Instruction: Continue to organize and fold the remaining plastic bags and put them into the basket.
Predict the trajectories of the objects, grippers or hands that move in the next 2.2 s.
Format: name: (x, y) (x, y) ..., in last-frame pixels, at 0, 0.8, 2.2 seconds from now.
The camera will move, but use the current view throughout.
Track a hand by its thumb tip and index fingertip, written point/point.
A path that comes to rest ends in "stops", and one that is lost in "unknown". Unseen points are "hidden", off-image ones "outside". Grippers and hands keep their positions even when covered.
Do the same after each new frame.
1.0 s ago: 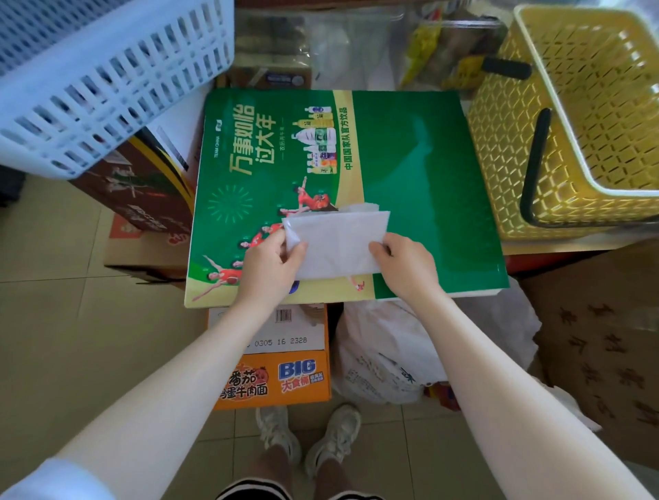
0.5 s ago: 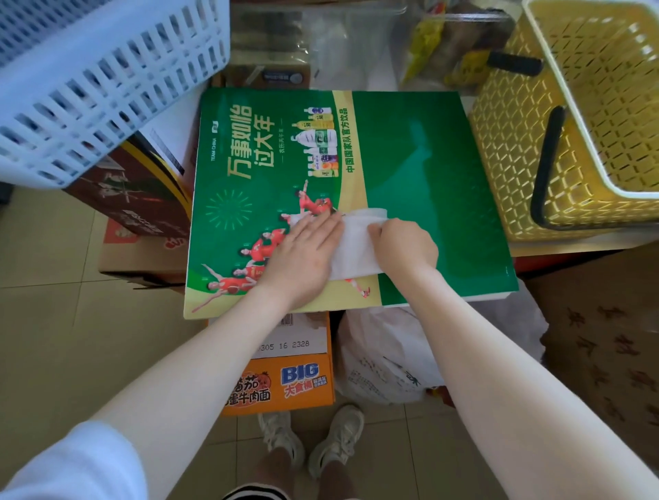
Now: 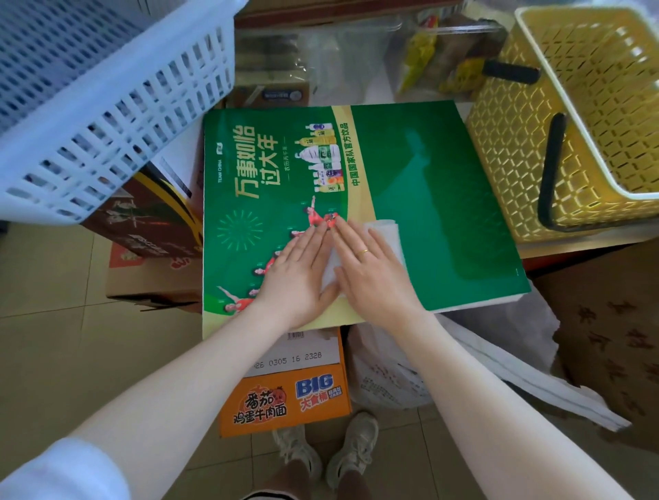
folded white plastic bag: (345, 258) (343, 262) (607, 137)
left hand: (343, 273)/(330, 225) (336, 296)/(324, 225) (620, 155)/(583, 161)
right hand: (343, 266)/(338, 235) (368, 302)/(369, 276) (633, 116)/(617, 121)

